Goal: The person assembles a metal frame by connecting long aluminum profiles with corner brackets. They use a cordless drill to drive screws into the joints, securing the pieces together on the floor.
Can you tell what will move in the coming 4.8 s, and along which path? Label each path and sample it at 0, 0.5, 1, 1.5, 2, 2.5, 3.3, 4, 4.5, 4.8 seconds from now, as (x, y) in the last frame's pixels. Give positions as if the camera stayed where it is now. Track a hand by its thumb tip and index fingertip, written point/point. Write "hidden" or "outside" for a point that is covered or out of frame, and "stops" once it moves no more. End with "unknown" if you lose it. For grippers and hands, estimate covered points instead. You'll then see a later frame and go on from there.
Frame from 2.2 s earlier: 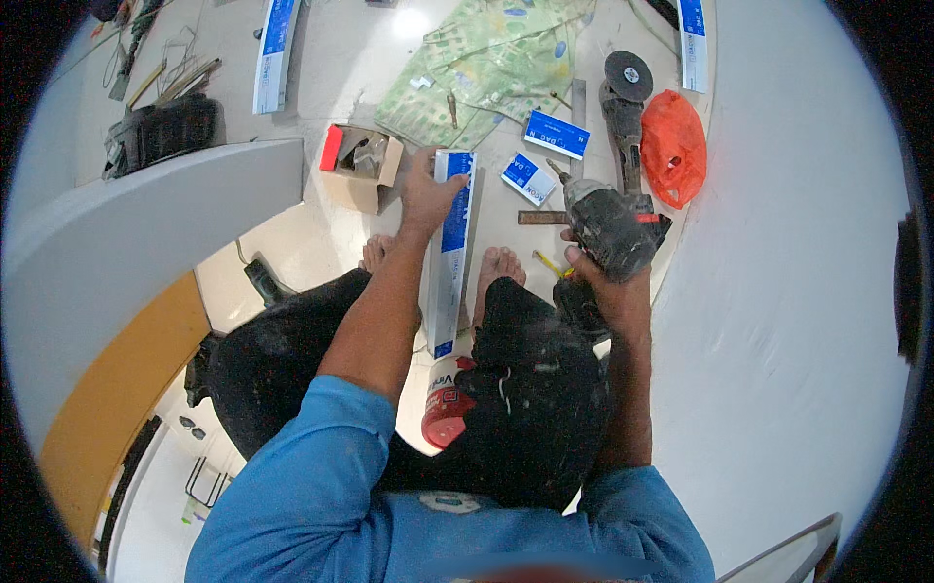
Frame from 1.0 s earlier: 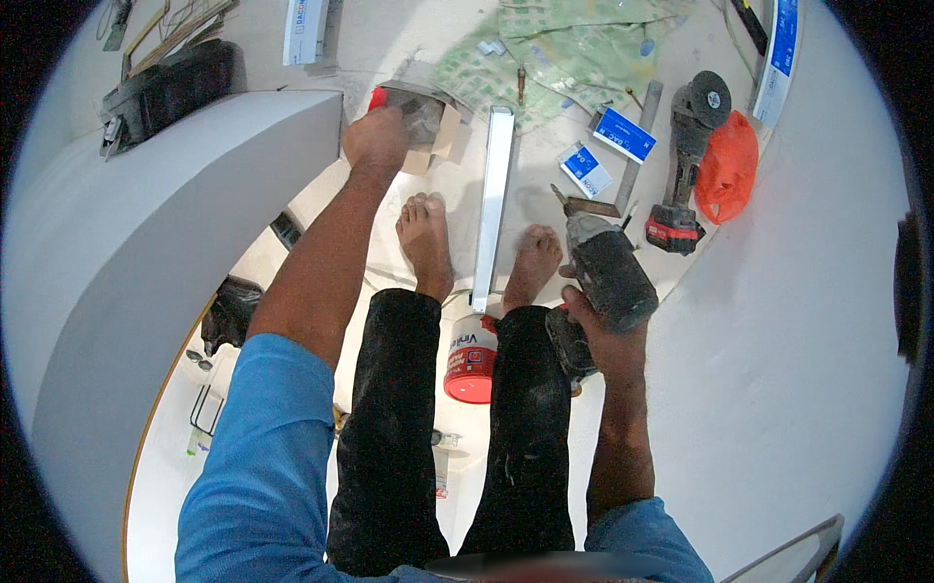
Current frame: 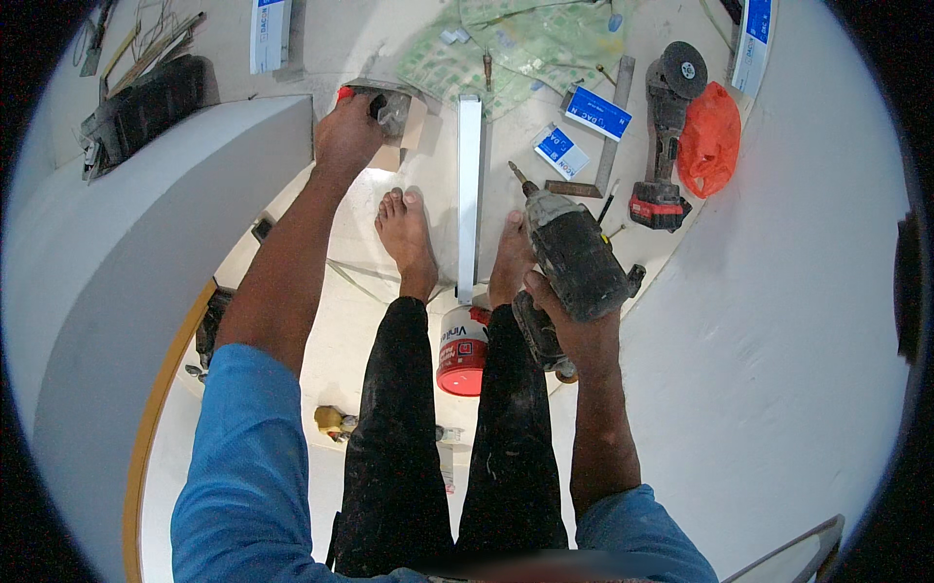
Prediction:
black cordless drill: (572, 262) (559, 265) (559, 271) (554, 275) (538, 289) (545, 282) (529, 209) (517, 176) stops
small black screw: hidden hidden hidden hidden (449, 160) (458, 156) (479, 114) stops
left hand: (369, 120)/(374, 105) (374, 116)/(375, 111) (371, 115)/(367, 100) (368, 114)/(367, 103) (434, 144)/(441, 134) (443, 151)/(454, 138) (474, 133)/(481, 89) (479, 132)/(481, 99) stops
right hand: (526, 280)/(539, 252) (506, 285)/(532, 251) (508, 288)/(529, 256) (504, 291)/(512, 262) (487, 307)/(488, 278) (489, 299)/(493, 271) (495, 229)/(513, 186) (488, 197)/(513, 150) stops

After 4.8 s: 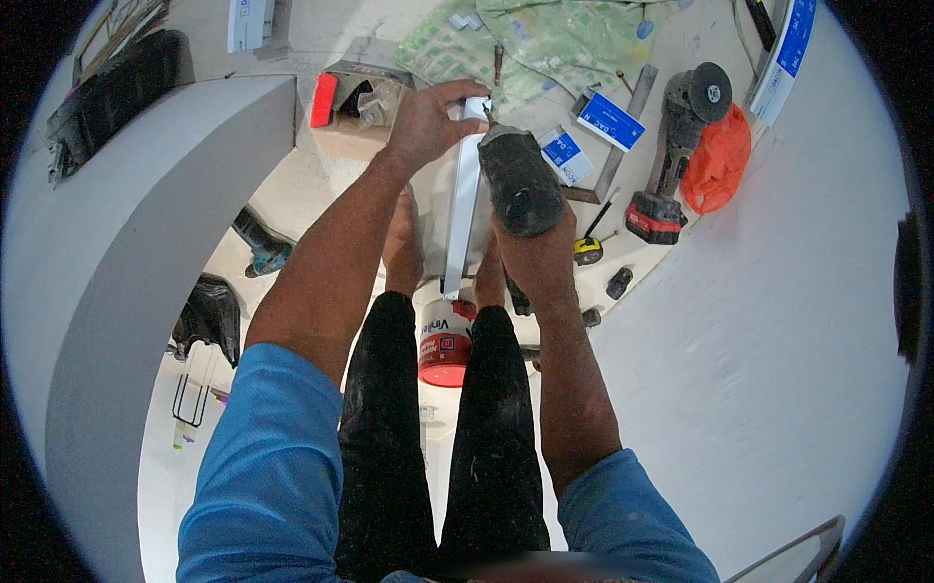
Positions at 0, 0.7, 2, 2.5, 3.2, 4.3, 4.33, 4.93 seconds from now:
black cordless drill: (521, 182) (536, 166) (532, 165) (529, 172) (527, 177) (524, 181) (524, 176) (526, 162)
short aluminum profile with blue film: (464, 198) (474, 204) (468, 229) (471, 226) stops
left hand: (485, 128)/(485, 93) (505, 133)/(493, 91) (501, 131)/(494, 93) (509, 134)/(496, 92) (502, 129)/(498, 91) (508, 130)/(496, 96) stops
right hand: (492, 204)/(519, 159) (511, 194)/(525, 150) (517, 190)/(530, 144) (516, 197)/(529, 146) (517, 199)/(530, 147) (538, 197)/(536, 136) (536, 194)/(534, 133) (521, 192)/(526, 132)

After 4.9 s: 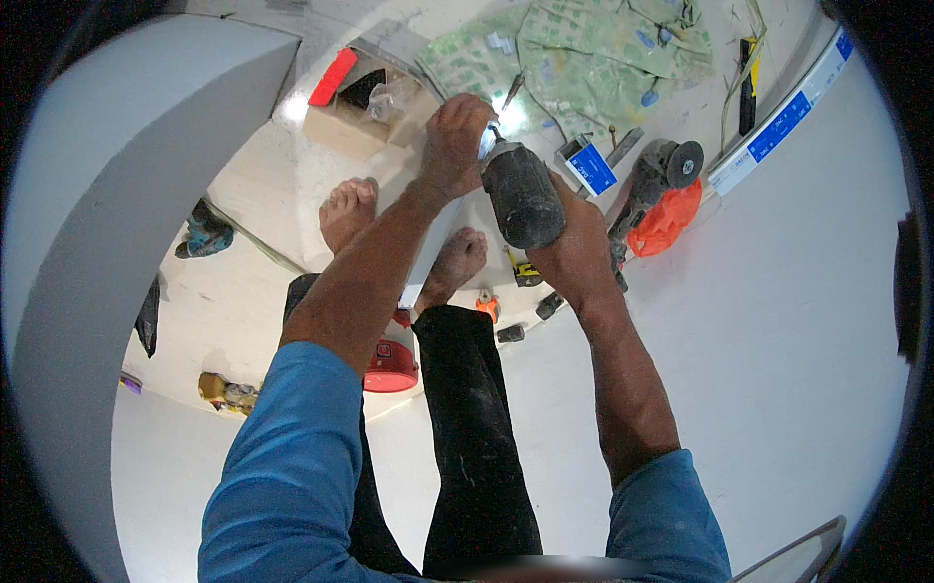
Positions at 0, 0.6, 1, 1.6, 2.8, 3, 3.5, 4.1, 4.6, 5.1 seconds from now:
black cordless drill: (522, 197) (527, 203) (511, 211) (529, 200) (537, 295) (531, 300) (542, 315) (550, 326) (555, 309) (515, 267)
short aluminum profile with blue film: (439, 233) (438, 236) (438, 235) (442, 235) (445, 211) stops
small black screw: hidden hidden hidden hidden hidden hidden (338, 108) (474, 218) (479, 209) (491, 169)
left hand: (501, 155)/(496, 116) (498, 150)/(498, 116) (500, 152)/(497, 116) (503, 155)/(500, 115) (356, 94)/(356, 81) (359, 91)/(360, 79) (359, 111)/(361, 93) (462, 205)/(469, 203) (472, 198)/(473, 203) (481, 156)/(488, 164)
right hand: (512, 224)/(529, 168) (512, 226)/(529, 176) (520, 222)/(530, 171) (536, 211)/(539, 171) (517, 313)/(530, 271) (514, 316)/(530, 275) (512, 328)/(530, 290) (499, 341)/(505, 315) (502, 336)/(507, 306) (488, 281)/(514, 234)

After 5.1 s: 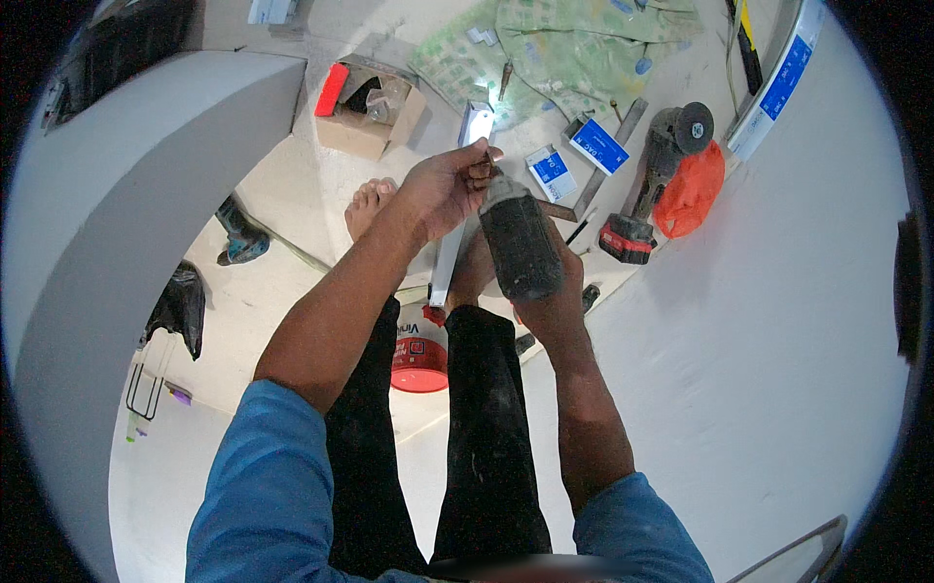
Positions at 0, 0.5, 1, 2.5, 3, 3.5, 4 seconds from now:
black cordless drill: (520, 243) (508, 199) (510, 192) (507, 189) (507, 189) (512, 188) (515, 186)
short aluminum profile with blue film: (451, 242) (454, 208) stops
small black screw: (486, 152) (476, 121) stops
left hand: (479, 142)/(487, 150) (472, 134)/(483, 95) (474, 134)/(485, 102) stops
right hand: (494, 259)/(515, 211) (478, 222)/(507, 172) (489, 210)/(504, 172) (489, 212)/(505, 168) (492, 213)/(511, 173) (509, 216)/(512, 165) (512, 211)/(515, 165)

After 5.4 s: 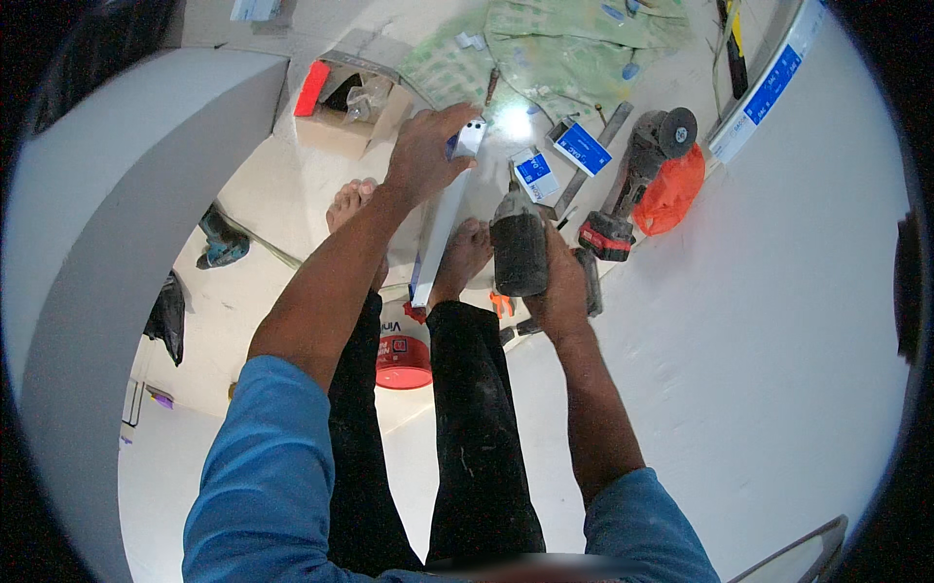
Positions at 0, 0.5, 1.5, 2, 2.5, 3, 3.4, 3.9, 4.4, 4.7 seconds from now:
black cordless drill: (520, 251) (512, 266) (518, 245) (549, 291) stops
short aluminum profile with blue film: (445, 214) (441, 209) (567, 183) (727, 338) (820, 498) (848, 402) (845, 363) (798, 235) (794, 220) (786, 184)
long L-shaped aluminum frame section: (772, 83) (772, 83) (772, 83) (772, 83) (772, 83) (772, 83) (772, 83) (835, 66) (813, 42) hidden
small black screw: (480, 125) (462, 117) hidden hidden hidden hidden hidden hidden hidden hidden
small black screw: (471, 125) (452, 116) hidden hidden hidden hidden hidden hidden hidden hidden
left hand: (470, 165)/(476, 114) (465, 175)/(423, 128) (617, 47)/outside (768, 70)/(724, 79) (418, 207)/(323, 184) unknown
right hand: (511, 264)/(537, 208) (515, 282)/(537, 255) (515, 257)/(532, 245) (724, 467)/(719, 435) (778, 563)/(785, 541) (828, 465)/(828, 445) (843, 413)/(819, 421) (815, 261)/(787, 291) (811, 234)/(786, 277) (808, 159)/(763, 215)

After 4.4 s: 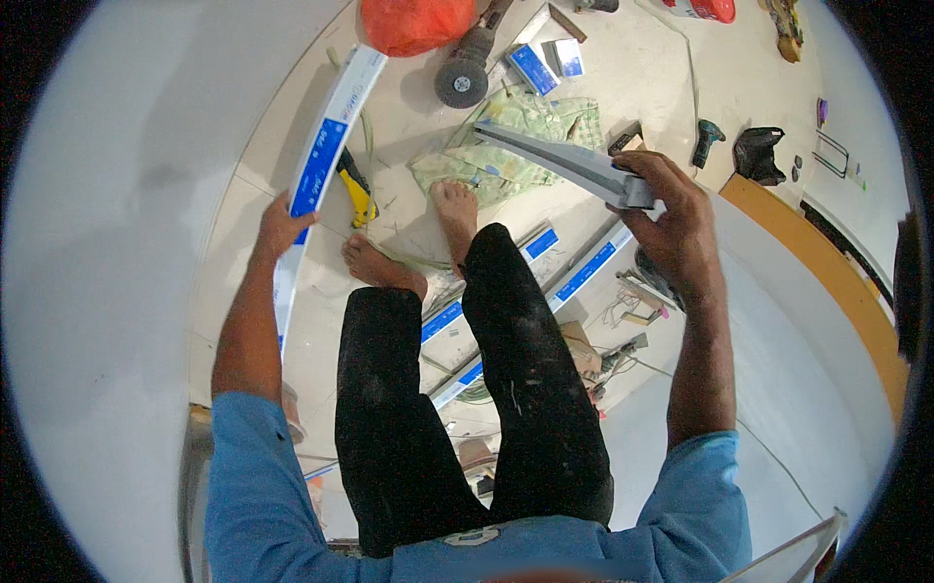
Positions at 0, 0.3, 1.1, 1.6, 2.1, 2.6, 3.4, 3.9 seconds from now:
short aluminum profile with blue film: (566, 163) (575, 185) (558, 129) (557, 124) (561, 108) (692, 33) (683, 91) (654, 72)
long L-shaped aluminum frame section: (290, 262) (349, 315) (417, 422) (441, 401) (441, 389) (439, 419) (364, 393) (352, 391)
left hand: (314, 218)/(299, 203) (388, 336)/(364, 295) (505, 379)/(469, 347) (515, 343)/(486, 321) (449, 433)/(435, 409) (521, 442)/(494, 423) (453, 419)/(435, 400) (413, 425)/(391, 400)
right hand: (616, 201)/(617, 156) (596, 222)/(606, 172) (633, 129)/(617, 108) (618, 112)/(632, 99) (620, 121)/(647, 105) (774, 53)/(775, 59) (767, 104)/(772, 108) (744, 90)/(745, 93)

